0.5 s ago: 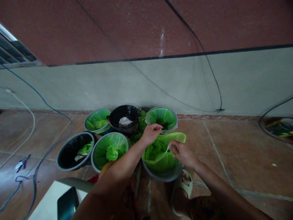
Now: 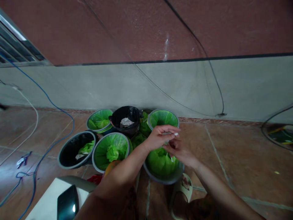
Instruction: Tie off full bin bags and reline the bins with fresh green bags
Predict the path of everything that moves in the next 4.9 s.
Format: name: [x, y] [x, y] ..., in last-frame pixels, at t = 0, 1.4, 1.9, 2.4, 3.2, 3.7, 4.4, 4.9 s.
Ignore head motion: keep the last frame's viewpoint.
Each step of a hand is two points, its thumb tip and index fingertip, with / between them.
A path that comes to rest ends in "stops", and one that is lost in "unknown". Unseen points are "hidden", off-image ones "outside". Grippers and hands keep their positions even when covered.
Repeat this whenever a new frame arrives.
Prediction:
left hand: [176, 135]/[179, 130] [174, 149]/[174, 154] [168, 146]/[170, 148] [171, 144]/[172, 145] [167, 139]/[167, 141] [162, 142]/[162, 144] [167, 136]/[166, 141] [170, 143]/[171, 146]
right hand: [163, 145]/[166, 147] [178, 128]/[179, 126] [169, 153]/[174, 158] [172, 147]/[169, 144] [172, 138]/[170, 141] [174, 142]/[175, 144] [171, 138]/[171, 140] [175, 129]/[171, 125]

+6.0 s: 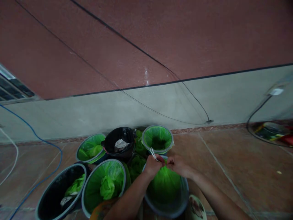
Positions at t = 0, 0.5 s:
left hand: [164, 165]/[163, 163] [164, 163]/[170, 161]
right hand: [168, 165]/[167, 168] [169, 160]/[165, 162]

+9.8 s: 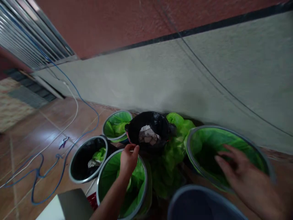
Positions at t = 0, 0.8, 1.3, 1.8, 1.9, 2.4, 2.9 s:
bin with black liner and crumpled paper: [149, 133] [145, 133] [141, 132] [142, 133] [143, 133] [145, 136] [141, 137]
right hand: [216, 161]/[221, 148] [154, 148]/[153, 149] [146, 146]/[147, 150] [146, 180]/[147, 174] [147, 180]/[147, 175] [142, 186]/[142, 179] [139, 182]/[145, 174]

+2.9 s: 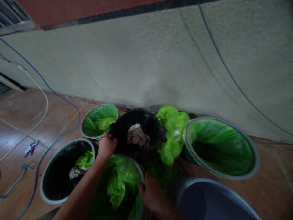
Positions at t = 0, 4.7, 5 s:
bin with black liner and crumpled paper: [136, 133] [146, 201] [146, 201]
green-lined bin with crumpled green plastic: [117, 189] outside outside

